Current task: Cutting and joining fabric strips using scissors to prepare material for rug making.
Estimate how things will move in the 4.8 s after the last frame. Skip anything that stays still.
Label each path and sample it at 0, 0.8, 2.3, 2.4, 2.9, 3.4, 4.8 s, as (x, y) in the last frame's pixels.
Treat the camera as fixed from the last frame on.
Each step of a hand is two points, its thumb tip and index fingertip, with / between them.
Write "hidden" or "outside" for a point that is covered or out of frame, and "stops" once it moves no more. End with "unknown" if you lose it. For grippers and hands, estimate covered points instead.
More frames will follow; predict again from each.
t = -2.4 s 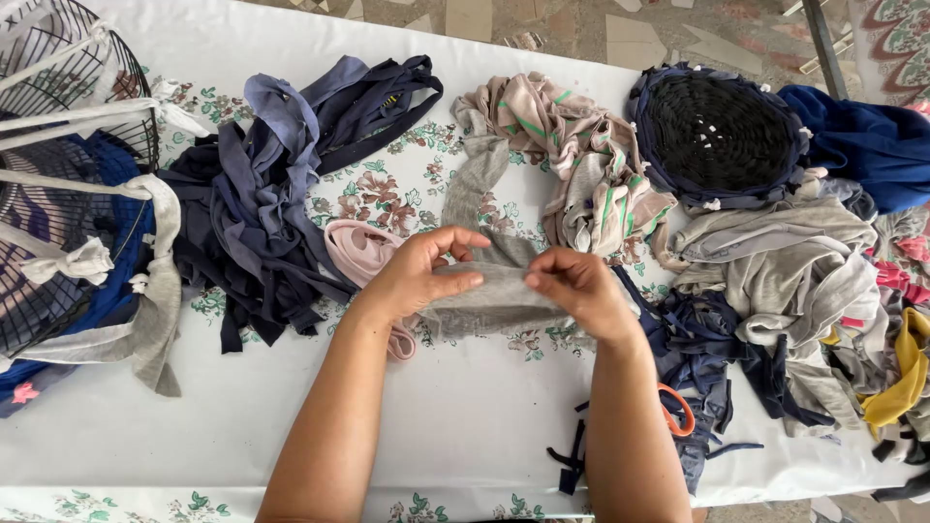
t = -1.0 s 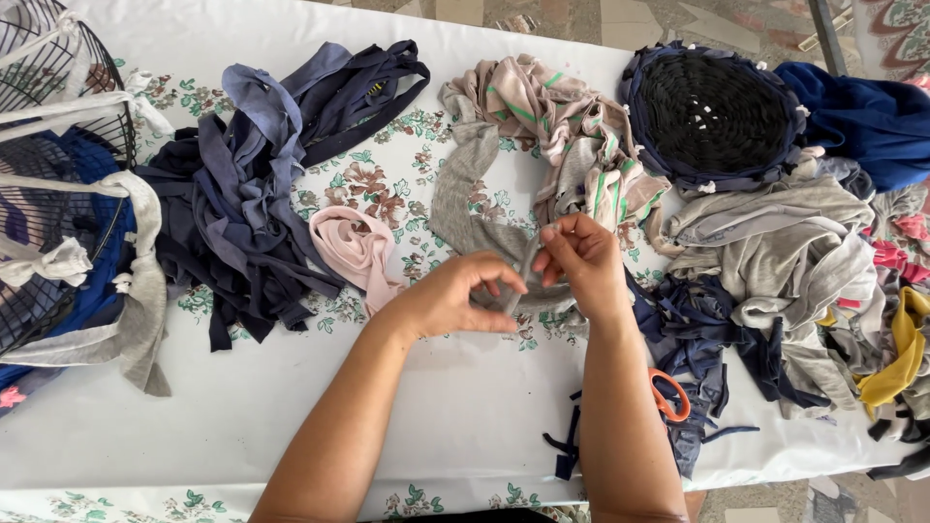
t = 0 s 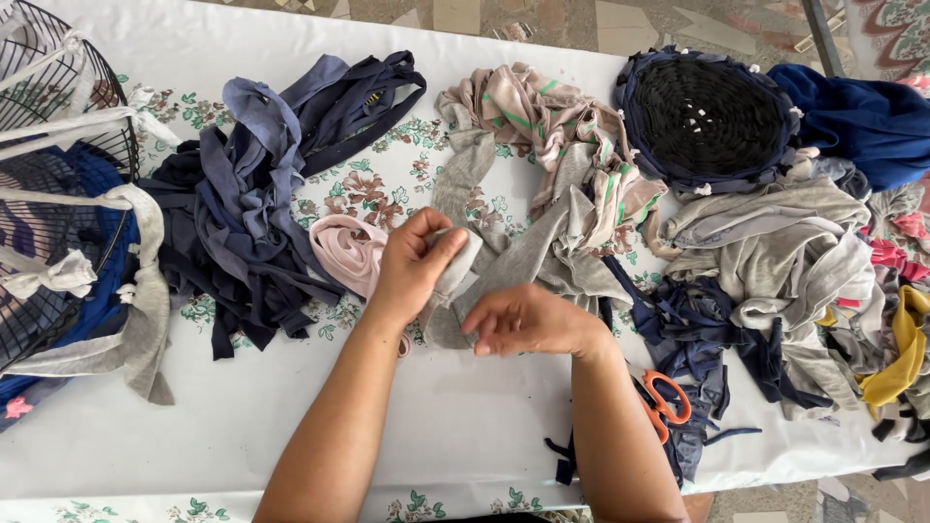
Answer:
long grey fabric strip: (494, 273) (498, 278) (493, 291) (493, 291) (495, 302) (494, 299) (525, 281)
orange-handled scissors: (658, 400) (658, 400) (658, 400) (658, 400) (658, 400) (658, 400) (641, 380)
left hand: (460, 234)/(455, 237) (475, 232)/(458, 257) (489, 250)/(501, 250) (490, 253)/(503, 253) (507, 278)/(495, 272) (509, 270)/(497, 246) (505, 284)/(503, 285)
right hand: (478, 357)/(468, 342) (545, 235)/(541, 230) (539, 234)/(511, 247) (516, 254)/(501, 247) (518, 267)/(515, 258) (522, 258)/(522, 255) (649, 403)/(670, 381)

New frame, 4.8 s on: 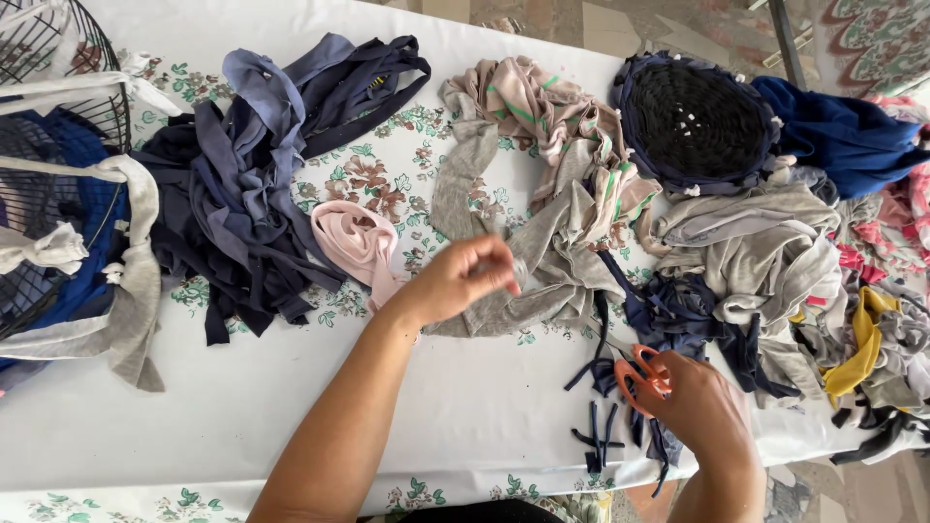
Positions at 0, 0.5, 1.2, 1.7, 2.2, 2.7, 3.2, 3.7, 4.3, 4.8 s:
long grey fabric strip: (530, 269) (510, 233) (490, 230) (498, 232) (502, 226) (501, 230) (502, 230) (488, 231) (497, 222) (502, 229)
orange-handled scissors: (634, 369) (627, 322) (543, 277) (510, 277) (506, 273) (509, 275) (509, 274) (522, 321) (501, 334) (501, 334)
left hand: (511, 271)/(508, 273) (483, 253)/(475, 252) (445, 202)/(450, 196) (459, 209)/(448, 200) (467, 220)/(467, 221) (464, 220)/(465, 217) (461, 218)/(462, 218) (434, 200)/(440, 192) (500, 268)/(503, 269) (504, 268)/(508, 228)
right hand: (639, 392)/(659, 371) (641, 361)/(659, 318) (543, 318)/(538, 299) (509, 314)/(507, 311) (504, 313)/(508, 308) (515, 314)/(521, 315) (517, 311)/(526, 316) (563, 342)/(544, 301) (509, 288)/(517, 248) (516, 274)/(515, 264)

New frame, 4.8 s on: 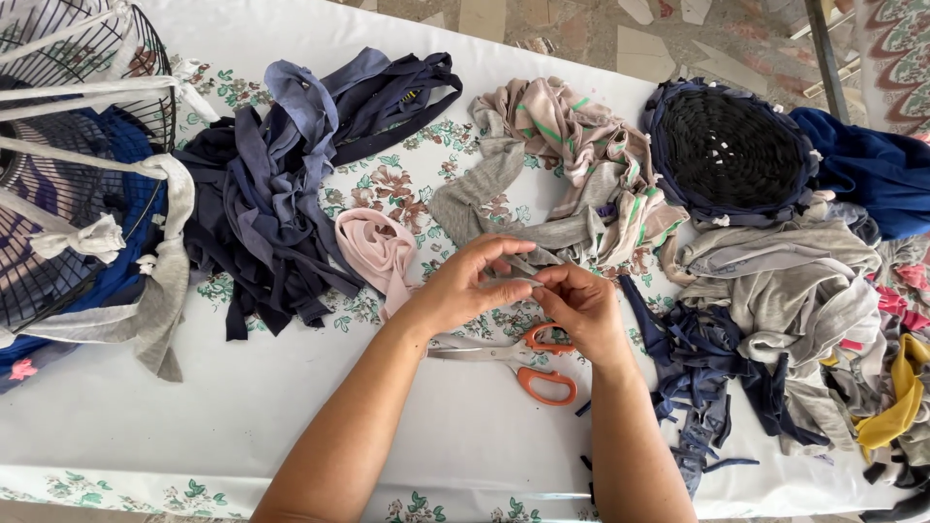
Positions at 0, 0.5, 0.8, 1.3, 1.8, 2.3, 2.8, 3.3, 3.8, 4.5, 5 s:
long grey fabric strip: (526, 250) (498, 253) (493, 261) (514, 259) (542, 263) (504, 252) (532, 262) (458, 234) (512, 230) (478, 264) (420, 253)
left hand: (527, 289)/(533, 249) (434, 204)/(438, 202) (447, 206)/(450, 206) (451, 265)/(457, 266) (485, 285)/(487, 283) (307, 178)/(311, 175) (500, 250)/(499, 250) (302, 175)/(297, 175) (380, 213)/(380, 205) (460, 226)/(468, 219) (291, 179)/(292, 186)
right hand: (538, 295)/(537, 284) (548, 276)/(563, 255) (502, 317)/(496, 293) (590, 249)/(589, 240) (727, 277)/(742, 269) (665, 249)/(664, 249) (583, 271)/(584, 259) (566, 268)/(579, 264) (526, 266)/(534, 264) (508, 336)/(509, 308) (578, 270)/(576, 273)

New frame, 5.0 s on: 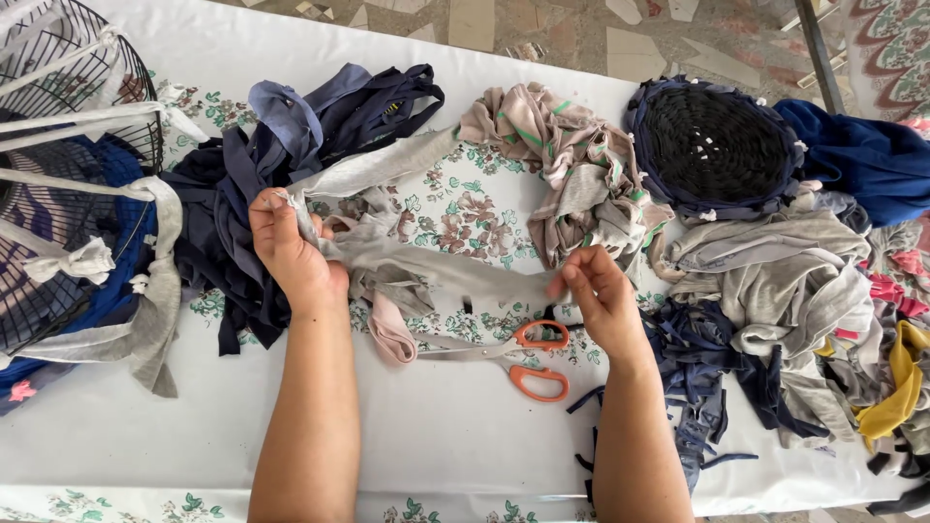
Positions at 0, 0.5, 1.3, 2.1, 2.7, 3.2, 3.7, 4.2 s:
long grey fabric strip: (407, 264) (426, 280) (482, 263) (408, 244) (406, 245) (492, 262) (483, 266) (487, 259)
left hand: (279, 200)/(280, 206) (369, 205)/(365, 205) (471, 247)/(469, 246) (488, 257)/(486, 256) (514, 290)/(508, 280) (437, 228)/(445, 235) (501, 272)/(501, 275) (506, 276)/(497, 276)
right hand: (565, 271)/(564, 275) (573, 288)/(568, 267) (546, 294)/(542, 286) (524, 284)/(529, 284) (527, 279)/(524, 285) (665, 243)/(661, 245) (501, 302)/(506, 284) (512, 290)/(519, 282)

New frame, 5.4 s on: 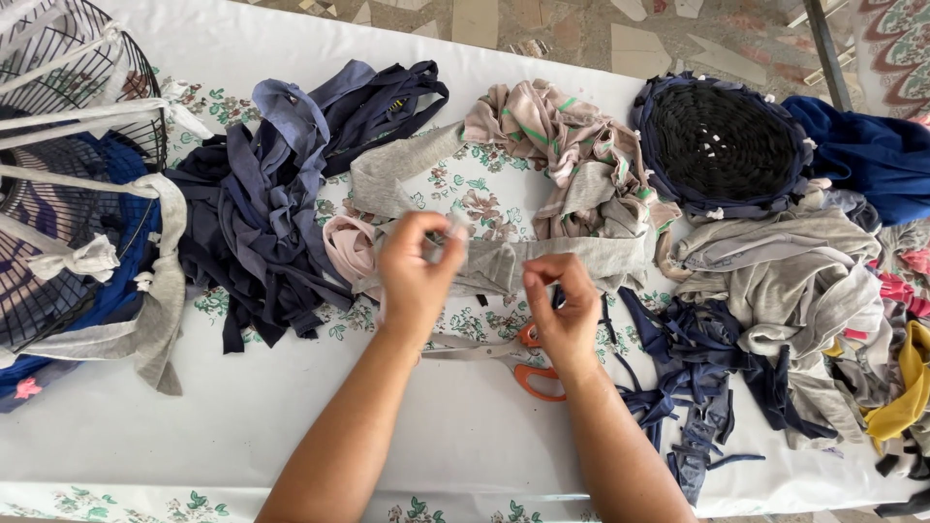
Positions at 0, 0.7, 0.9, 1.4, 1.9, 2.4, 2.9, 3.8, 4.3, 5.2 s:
long grey fabric strip: (487, 261) (496, 260) (502, 267) (478, 272) (453, 266) (459, 266) (469, 268) stops
orange-handled scissors: (514, 353) (514, 353) (514, 353) (514, 353) (587, 306) (504, 296) (504, 291) (505, 291) (503, 290) (519, 294)
left hand: (464, 233)/(452, 230) (514, 271)/(521, 250) (528, 286)/(531, 263) (456, 229)/(457, 228) (396, 201)/(401, 201) (437, 219)/(438, 218) (463, 232)/(462, 231) (456, 229)/(456, 230) (453, 230)/(453, 229) (433, 219)/(438, 228)
right hand: (535, 269)/(539, 263) (544, 271)/(543, 266) (544, 280)/(540, 274) (553, 355)/(551, 315) (583, 337)/(585, 316) (495, 326)/(497, 312) (494, 309)/(498, 314) (499, 307)/(522, 327) (498, 309)/(523, 325) (523, 322)/(531, 324)

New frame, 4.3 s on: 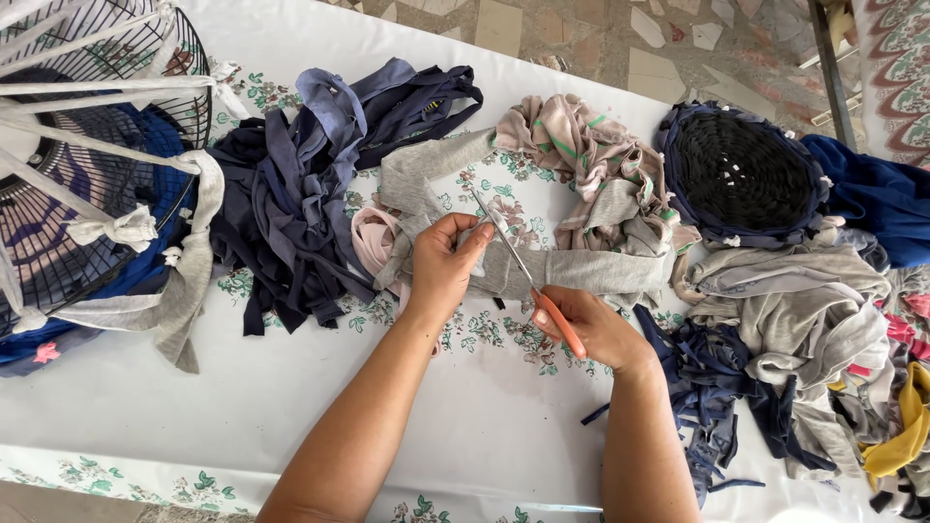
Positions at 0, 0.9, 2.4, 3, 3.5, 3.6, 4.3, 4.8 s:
long grey fabric strip: (501, 269) (499, 267) (499, 270) (494, 270) (520, 271) (520, 271) (516, 276) (522, 285)
orange-handled scissors: (536, 293) (551, 300) (536, 295) (543, 348) (535, 366) stops
left hand: (490, 230)/(488, 229) (471, 218)/(473, 227) (485, 228)/(486, 237) (440, 205)/(447, 207) (528, 267)/(533, 270) (530, 269)/(532, 273) (544, 292)/(541, 278) (528, 267)/(520, 260)
right hand: (530, 312)/(550, 331) (552, 327)/(557, 330) (527, 309)/(551, 335) (568, 370)/(557, 329) (539, 288)/(557, 280) (538, 288)/(557, 275) (553, 287)/(553, 285) (548, 291)/(549, 289)

